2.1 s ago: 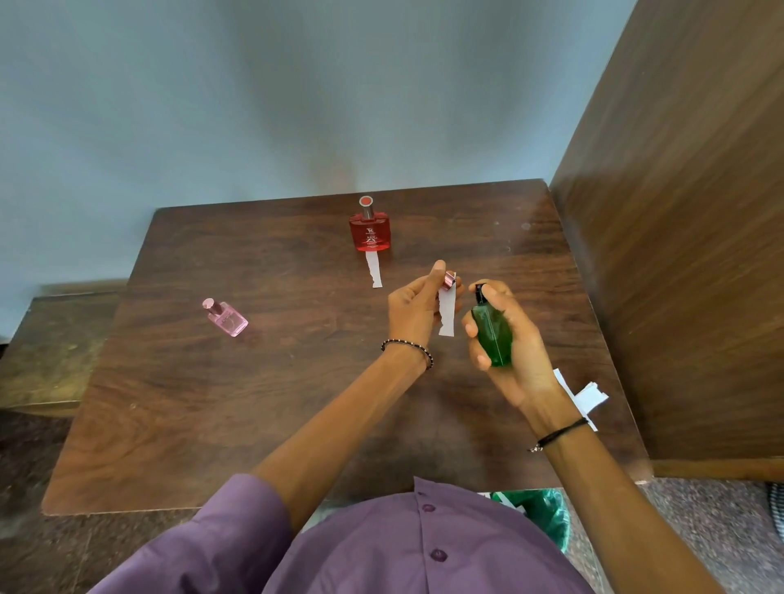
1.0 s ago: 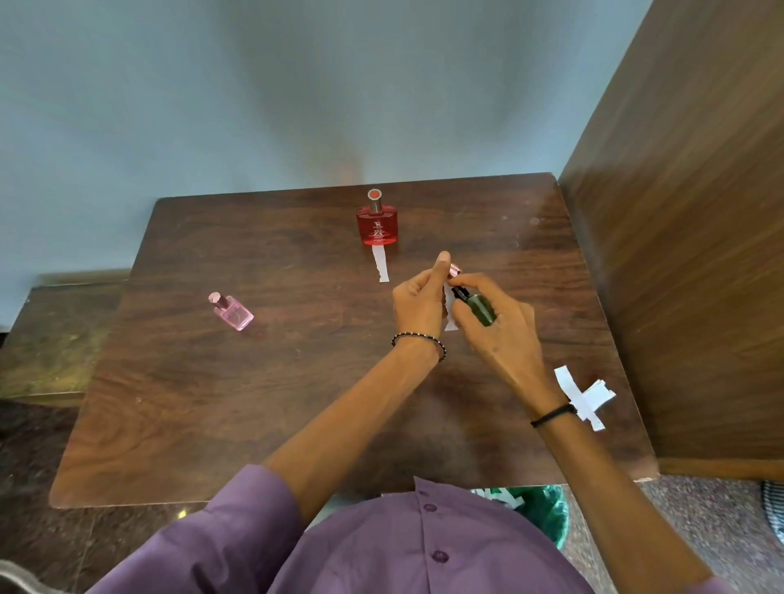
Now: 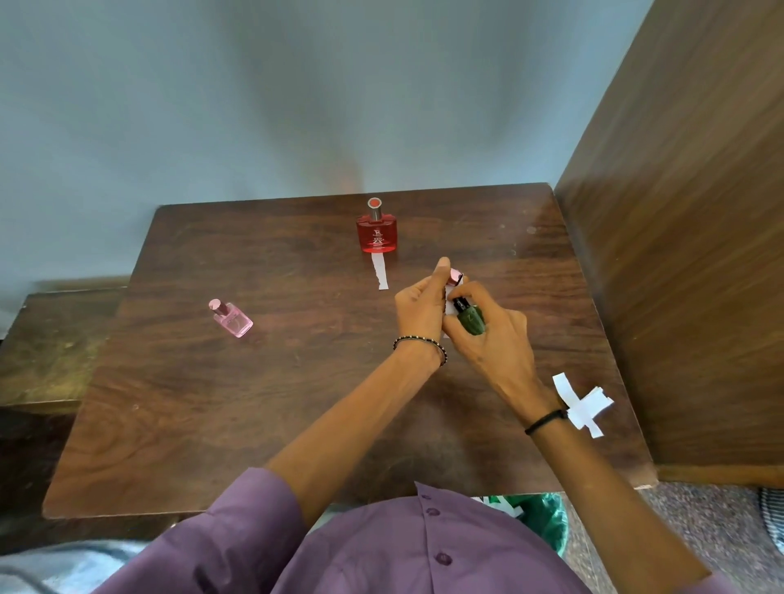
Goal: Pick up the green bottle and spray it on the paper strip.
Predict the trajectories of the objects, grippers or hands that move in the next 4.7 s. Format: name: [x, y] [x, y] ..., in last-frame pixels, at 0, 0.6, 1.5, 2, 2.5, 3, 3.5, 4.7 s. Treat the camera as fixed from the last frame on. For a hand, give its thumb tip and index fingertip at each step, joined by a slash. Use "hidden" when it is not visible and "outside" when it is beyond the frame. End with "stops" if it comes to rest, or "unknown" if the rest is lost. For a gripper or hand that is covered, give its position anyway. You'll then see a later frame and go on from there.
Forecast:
green perfume bottle: [470, 318] [475, 321] [472, 318] [476, 319] [486, 322] [475, 324] [477, 305] [466, 309]
rose metallic bottle cap: [456, 277] [459, 275] [458, 272] [454, 272] [450, 272] [446, 270] [441, 267] [451, 262]
left hand: [450, 266]/[462, 283] [452, 263]/[465, 279] [454, 263]/[467, 280] [451, 261]/[464, 277] [445, 260]/[458, 278] [446, 259]/[460, 278] [436, 256]/[453, 272] [440, 255]/[461, 267]
right hand: [445, 313]/[449, 297] [451, 314]/[456, 289] [449, 313]/[450, 290] [447, 311]/[453, 297] [480, 294]/[462, 273] [471, 286]/[442, 270] [454, 306]/[457, 264] [438, 305]/[448, 274]

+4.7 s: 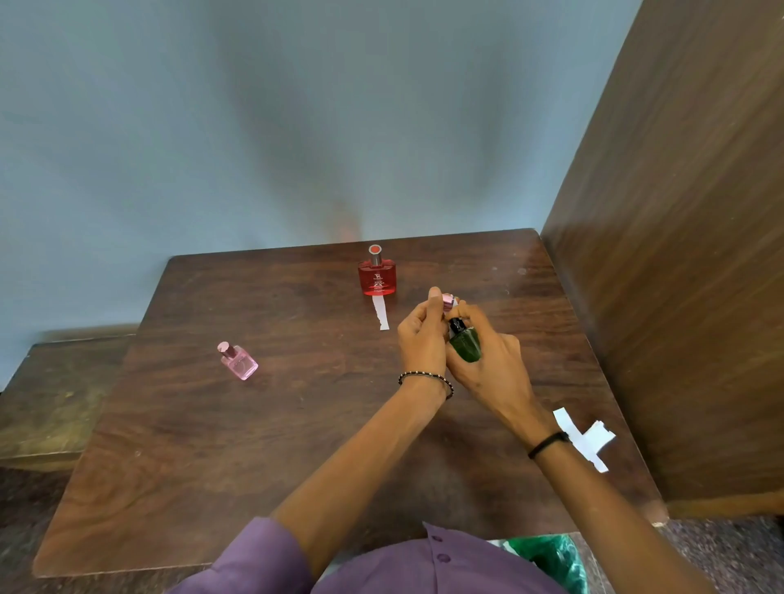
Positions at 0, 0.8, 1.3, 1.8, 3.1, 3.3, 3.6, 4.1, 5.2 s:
green perfume bottle: [464, 343] [472, 338] [481, 349] [485, 351] [489, 343] [487, 347] [488, 352] [472, 333] [458, 342]
rose metallic bottle cap: [448, 300] [451, 303] [435, 319] [448, 330] [428, 314] [428, 311] [440, 301] [436, 298] [445, 295]
white paper strip: hidden [454, 325] [436, 329] [432, 357] [422, 336] [425, 334] [437, 320] [439, 331] hidden
left hand: [438, 294]/[458, 305] [442, 295]/[461, 304] [430, 300]/[440, 312] [455, 301]/[469, 312] [423, 290]/[452, 305] [429, 302]/[443, 302] [438, 295]/[442, 298] [435, 286]/[439, 296] [441, 287]/[447, 301]
right hand: [438, 340]/[446, 311] [444, 335]/[450, 309] [451, 343]/[461, 307] [455, 343]/[455, 309] [456, 338]/[464, 289] [462, 334]/[457, 295] [466, 338]/[455, 300] [452, 341]/[452, 300] [427, 340]/[437, 313]

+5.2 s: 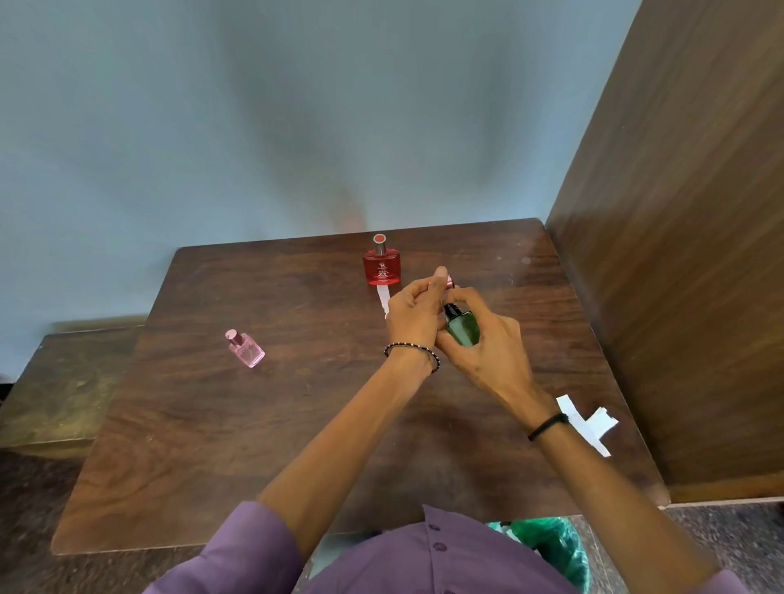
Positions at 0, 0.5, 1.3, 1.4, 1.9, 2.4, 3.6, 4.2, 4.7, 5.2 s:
green perfume bottle: [462, 327] [467, 327] [469, 323] [461, 326] [462, 323] [467, 322] [483, 314] [477, 317] [502, 311] [492, 309]
white paper strip: hidden [442, 309] [441, 305] [439, 301] [443, 302] [445, 303] [456, 296] [456, 292] [456, 314] [428, 331]
left hand: [445, 273]/[451, 288] [440, 279]/[446, 288] [434, 274]/[439, 284] [439, 275]/[443, 284] [441, 271]/[445, 282] [443, 272]/[445, 283] [454, 263]/[455, 272] [458, 265]/[464, 274] [452, 272]/[461, 283] [443, 277]/[458, 292]
right hand: [431, 325]/[441, 298] [438, 331]/[446, 299] [441, 328]/[448, 295] [436, 333]/[438, 300] [432, 319]/[441, 295] [436, 322]/[445, 294] [455, 318]/[460, 287] [451, 315]/[455, 298] [471, 318]/[499, 286] [466, 318]/[475, 282]

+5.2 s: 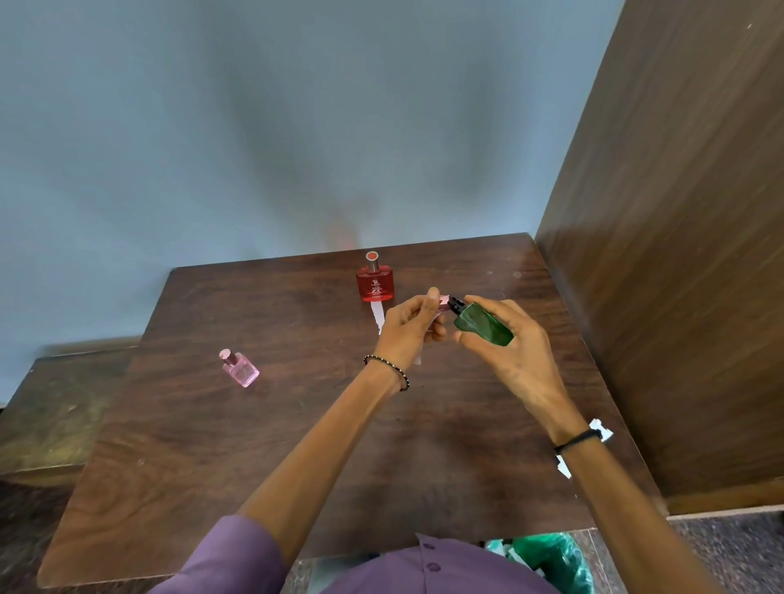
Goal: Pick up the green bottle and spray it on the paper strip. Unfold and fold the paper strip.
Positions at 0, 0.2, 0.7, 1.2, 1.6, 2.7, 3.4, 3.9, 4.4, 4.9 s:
green perfume bottle: [483, 323] [483, 322] [479, 328] [472, 332] [461, 328] [425, 275] stops
rose metallic bottle cap: [443, 303] [443, 304] [454, 314] [455, 308] [445, 293] [424, 252] [422, 258] stops
white paper strip: [420, 347] [417, 352] [417, 343] [418, 336] [419, 331] [425, 313] stops
left hand: [434, 293]/[449, 308] [434, 295]/[449, 309] [451, 295]/[458, 312] [448, 294]/[455, 300] [426, 317]/[422, 307] [421, 298]/[417, 304] [417, 292]/[414, 300] [418, 316]/[412, 320] [394, 361]/[392, 368] [430, 399]/[430, 406]
right hand: [457, 333]/[465, 297] [458, 333]/[464, 297] [451, 336]/[463, 301] [451, 324]/[450, 306] [457, 302]/[444, 314] [424, 271]/[424, 265] [425, 283]/[424, 269] [442, 313]/[447, 298] [427, 352]/[429, 342] [442, 399]/[441, 398]

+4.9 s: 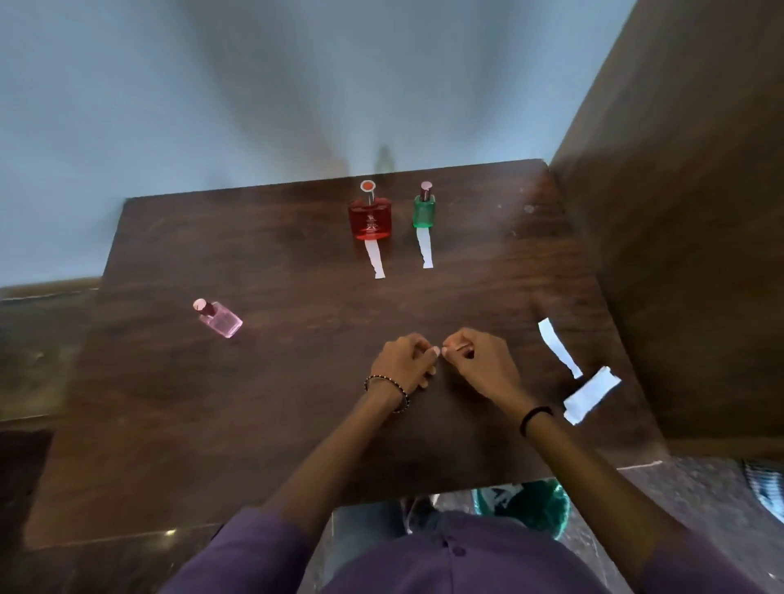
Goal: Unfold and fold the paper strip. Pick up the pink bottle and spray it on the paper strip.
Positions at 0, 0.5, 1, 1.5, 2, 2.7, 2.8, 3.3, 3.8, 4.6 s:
white paper strip: [560, 348] [555, 338] [525, 343] [484, 357] [432, 351] [299, 334] [298, 342] [302, 348] [366, 334] [413, 332]
pink perfume bottle: [222, 320] [222, 320] [222, 320] [222, 320] [222, 320] [222, 320] [222, 320] [264, 294] [399, 336] [444, 337]
pink metallic bottle cap: [203, 306] [203, 306] [203, 306] [203, 306] [203, 306] [203, 306] [203, 306] [258, 267] [376, 301] [428, 303]
left hand: [434, 349]/[434, 357] [499, 359]/[502, 364] [492, 359]/[495, 364] [499, 344]/[495, 350] [438, 341]/[434, 350] [289, 320]/[288, 325] [282, 328]/[287, 332] [300, 332]/[296, 340] [364, 318]/[358, 305] [415, 295]/[428, 304]
right hand: [446, 349]/[446, 348] [544, 339]/[558, 326] [547, 337]/[553, 343] [500, 342]/[504, 341] [449, 328]/[440, 335] [261, 310]/[268, 304] [237, 321]/[239, 298] [242, 295]/[253, 290] [378, 332]/[369, 326] [427, 326]/[417, 330]

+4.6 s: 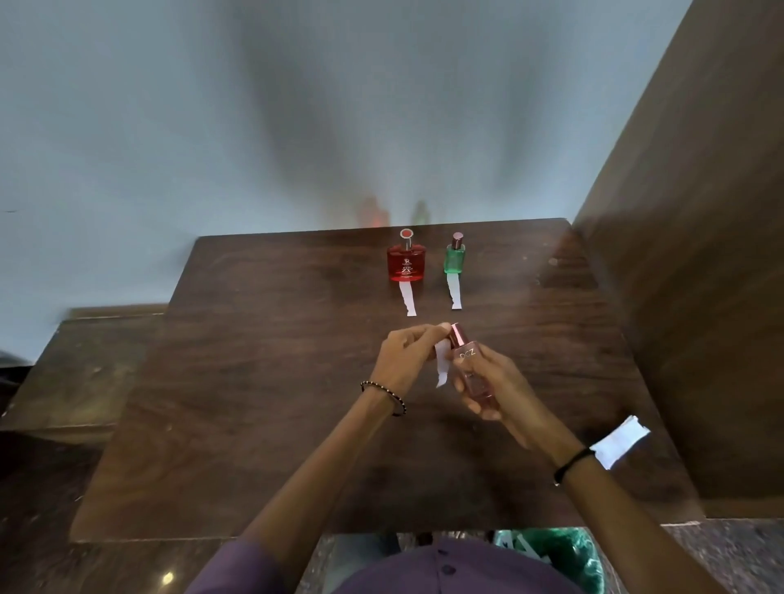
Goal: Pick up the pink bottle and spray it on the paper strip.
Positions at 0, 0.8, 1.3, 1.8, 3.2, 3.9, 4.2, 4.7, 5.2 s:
white paper strip: [442, 361] [448, 327] [459, 340] [461, 342] [480, 349] [484, 341] [480, 323] [491, 299] [494, 285]
pink perfume bottle: [470, 369] [499, 374] [507, 347] [476, 346] [501, 342] [528, 339] [515, 318] [514, 268] [500, 253]
pink metallic bottle cap: [457, 334] [453, 318] [465, 314] [464, 310] [491, 320] [520, 300] [510, 285] [517, 246] [506, 238]
left hand: [446, 328]/[456, 337] [456, 302]/[460, 320] [467, 299]/[471, 316] [463, 296]/[464, 313] [492, 306]/[493, 325] [482, 314]/[492, 318] [475, 313]/[474, 308] [491, 293]/[487, 298] [492, 280]/[489, 286]
right hand: [456, 356]/[446, 360] [478, 358]/[457, 339] [484, 348]/[485, 312] [463, 348]/[458, 310] [478, 330]/[502, 314] [522, 315]/[516, 309] [504, 298]/[505, 304] [505, 263]/[509, 259] [495, 256]/[496, 250]

